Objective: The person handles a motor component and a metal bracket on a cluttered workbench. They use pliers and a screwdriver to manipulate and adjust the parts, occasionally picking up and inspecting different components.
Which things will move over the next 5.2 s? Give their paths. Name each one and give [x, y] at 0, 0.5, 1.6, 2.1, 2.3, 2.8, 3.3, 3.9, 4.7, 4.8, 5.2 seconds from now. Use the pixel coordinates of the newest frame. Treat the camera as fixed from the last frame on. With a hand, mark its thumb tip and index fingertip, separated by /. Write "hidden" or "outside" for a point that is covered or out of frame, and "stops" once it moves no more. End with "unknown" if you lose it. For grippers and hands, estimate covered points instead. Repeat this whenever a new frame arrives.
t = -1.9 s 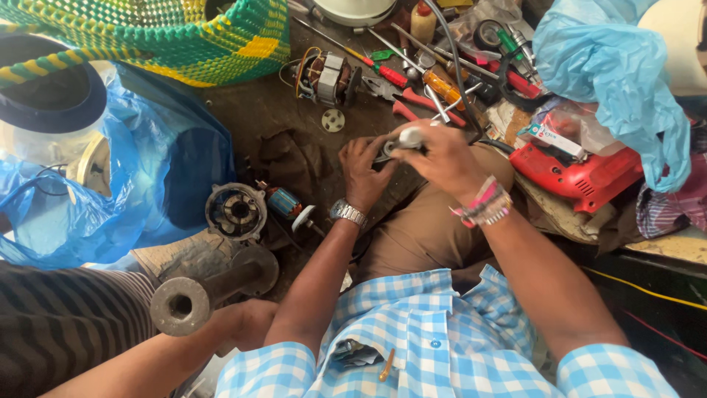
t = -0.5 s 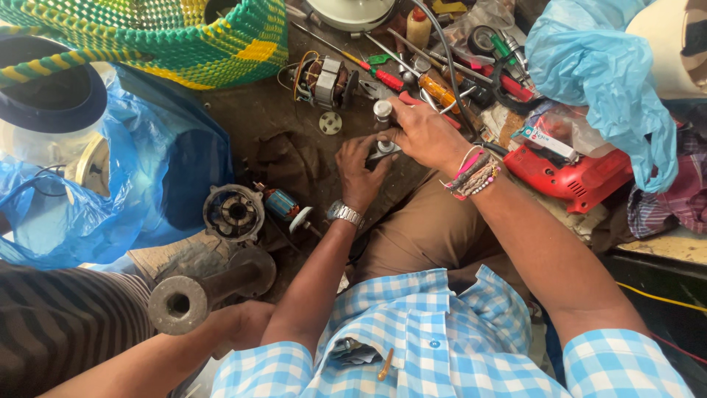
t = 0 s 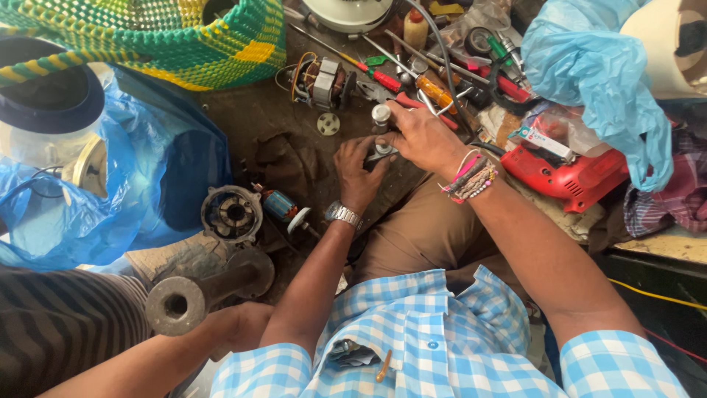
small steel hammer: [384, 117] [407, 115] [469, 10] stops
flat silver metal bracket: [381, 153] [385, 148] [396, 121] [397, 130] [394, 134] [398, 132] [408, 134] stops
thin steel rod tool: hidden hidden hidden hidden hidden hidden [515, 50] [432, 194] [413, 248] [410, 244] [394, 255]
left hand: [391, 160]/[375, 139] [393, 161]/[381, 137] [396, 155]/[384, 132] [395, 155]/[385, 133] [395, 157]/[383, 135] [398, 156]/[386, 135] [400, 159]/[380, 133] [407, 102]/[389, 65] [392, 132]/[380, 108] [393, 134]/[381, 109] [402, 128]/[387, 100]
right hand: [380, 141]/[385, 113] [390, 128]/[398, 114] [487, 61]/[488, 53] [512, 65]/[511, 54] [509, 56]/[508, 51] [471, 79]/[481, 69] [516, 67]/[528, 65] [463, 188]/[461, 184] [412, 260]/[415, 252] [409, 265]/[411, 258] [406, 308]/[417, 293]

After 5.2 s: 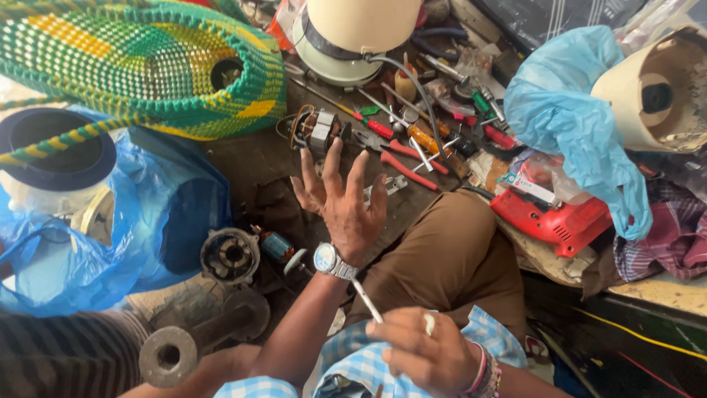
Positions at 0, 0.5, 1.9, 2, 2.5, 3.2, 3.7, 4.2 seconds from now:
thin steel rod tool: [370, 305] [374, 283] [402, 198] [403, 197] [406, 194] [405, 196] [397, 205] [290, 248]
left hand: [381, 177]/[366, 152] [395, 170]/[387, 143] [383, 193]/[372, 175] [383, 194]/[372, 176] [383, 193]/[372, 175] [382, 190]/[372, 173] [377, 194]/[378, 176] [384, 187]/[375, 174]
right hand: [383, 358]/[389, 347] [384, 326]/[383, 319] [415, 202]/[408, 198] [415, 199]/[408, 195] [405, 194]/[407, 185] [404, 200]/[407, 189] [382, 207]/[383, 195] [316, 268]/[294, 253]

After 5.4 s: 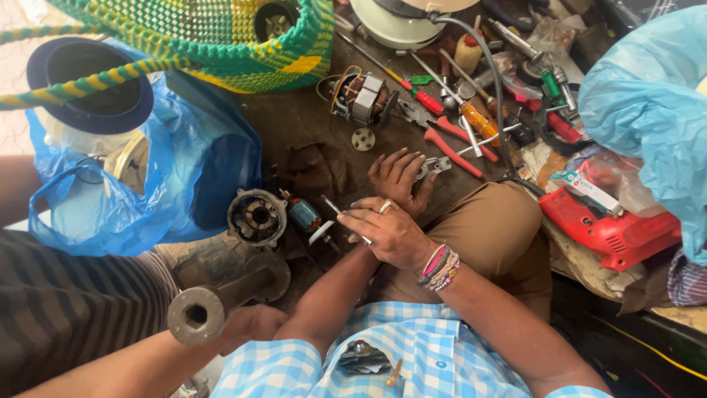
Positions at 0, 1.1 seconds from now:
thin steel rod tool: [346, 219] [368, 209]
right hand: [358, 238]/[340, 217] [380, 230]/[367, 208]

